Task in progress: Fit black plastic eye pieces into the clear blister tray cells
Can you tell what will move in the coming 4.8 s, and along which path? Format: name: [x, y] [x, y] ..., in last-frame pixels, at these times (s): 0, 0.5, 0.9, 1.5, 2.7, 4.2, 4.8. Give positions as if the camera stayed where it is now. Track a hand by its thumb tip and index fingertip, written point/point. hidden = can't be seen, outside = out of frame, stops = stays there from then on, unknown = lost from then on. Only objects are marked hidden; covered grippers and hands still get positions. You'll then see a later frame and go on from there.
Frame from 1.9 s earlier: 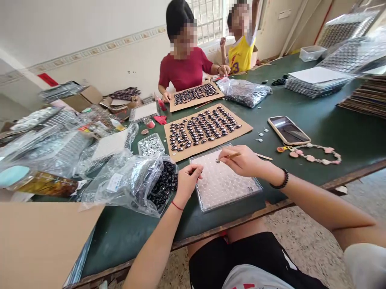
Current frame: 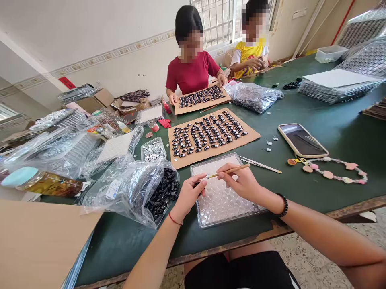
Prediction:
wooden picker stick: [232, 170] [241, 167] [238, 171] [226, 185] [214, 171] [219, 167] [228, 120]
black oval plastic eye piece: [197, 184] [166, 166] [197, 182] [203, 186] [206, 188] [212, 184] [221, 129]
black oval plastic eye piece: hidden hidden hidden hidden hidden [203, 198] [202, 184]
left hand: [206, 180]/[207, 175] [170, 158]/[176, 158] [206, 180]/[207, 181] [213, 189]/[212, 182] [214, 190]/[215, 184] [208, 182]/[215, 181] [207, 185]/[208, 177]
right hand: [220, 174]/[218, 176] [230, 171]/[227, 173] [228, 174]/[224, 174] [219, 188]/[216, 189] [213, 188]/[213, 183] [213, 180]/[212, 177] [224, 131]/[222, 129]

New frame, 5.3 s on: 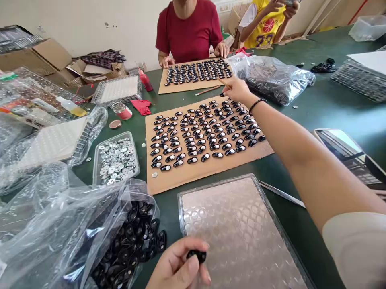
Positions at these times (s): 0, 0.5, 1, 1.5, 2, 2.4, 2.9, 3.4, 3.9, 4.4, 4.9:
wooden picker stick: [224, 83] [222, 84] [385, 249] outside [235, 253] [234, 258] [264, 255] [284, 246] [256, 275] [245, 278] [225, 239]
black oval plastic eye piece: [198, 251] [195, 242] [197, 244] [193, 272] [191, 251] [174, 248] [188, 247] [196, 245] [203, 243] [200, 242] [210, 259]
right hand: [226, 92]/[225, 93] [225, 91]/[224, 93] [374, 247]/[327, 245] outside [223, 272]/[216, 257] [230, 264]/[219, 252] [251, 274]/[233, 254] [267, 251]/[246, 236] [235, 286]/[224, 270] [227, 288]/[221, 273] [226, 252]/[226, 248]

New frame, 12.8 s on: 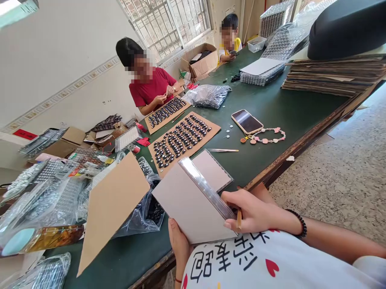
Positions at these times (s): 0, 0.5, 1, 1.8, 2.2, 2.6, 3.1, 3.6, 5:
wooden picker stick: [239, 220] hidden hidden [315, 169] [298, 175] [279, 174] [271, 177] [270, 175] [240, 169]
stack of clear blister trays with paper liners: [193, 205] [203, 193] [265, 152] [264, 166] [251, 180] [240, 189] [238, 191] [238, 191] [209, 203]
pale paper liner sheet: [211, 170] [211, 170] [211, 170] [184, 155] [245, 173] [238, 186] [236, 189] [236, 188] [209, 202]
right hand: [226, 223]/[236, 210] [221, 195]/[219, 179] [293, 159]/[286, 158] [287, 168]/[285, 163] [278, 171]/[271, 167] [262, 177]/[254, 169] [257, 180]/[247, 170] [255, 178]/[249, 168] [229, 172]/[224, 176]

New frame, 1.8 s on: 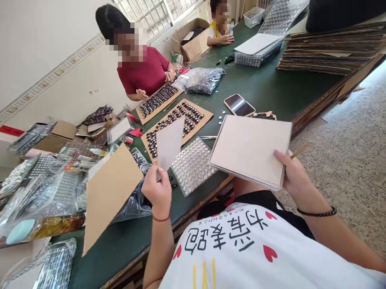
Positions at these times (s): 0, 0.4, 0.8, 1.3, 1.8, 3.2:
wooden picker stick: [299, 151] [282, 157] [264, 158] [257, 160] [256, 158] [228, 154]
stack of clear blister trays with paper liners: [252, 151] [238, 164] [228, 173] [226, 175] [226, 175] [198, 187]
pale paper liner sheet: [169, 142] [232, 157] [225, 171] [223, 173] [223, 173] [197, 187]
left hand: [167, 172]/[165, 161] [225, 192]/[225, 177] [200, 177]/[187, 163] [201, 175]/[193, 162] [203, 177]/[200, 163] [162, 191]/[173, 183]
right hand: [273, 152]/[272, 146] [264, 155]/[258, 151] [248, 161]/[242, 154] [243, 164]/[236, 155] [242, 162]/[237, 154] [217, 158]/[213, 162]

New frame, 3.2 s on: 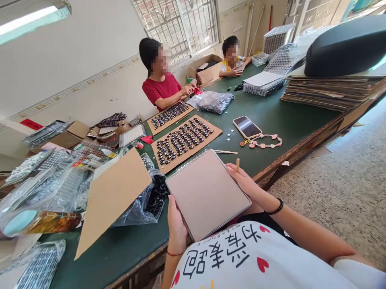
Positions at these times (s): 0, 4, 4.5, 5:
wooden picker stick: [238, 165] hidden hidden [194, 82]
blank brown cardboard sheet: [112, 194] [108, 199] [127, 178] [148, 154]
stack of clear blister trays with paper liners: [207, 195] outside stops
pale paper liner sheet: [207, 193] outside stops
left hand: [171, 195]/[181, 189] [128, 209]/[126, 198] unknown

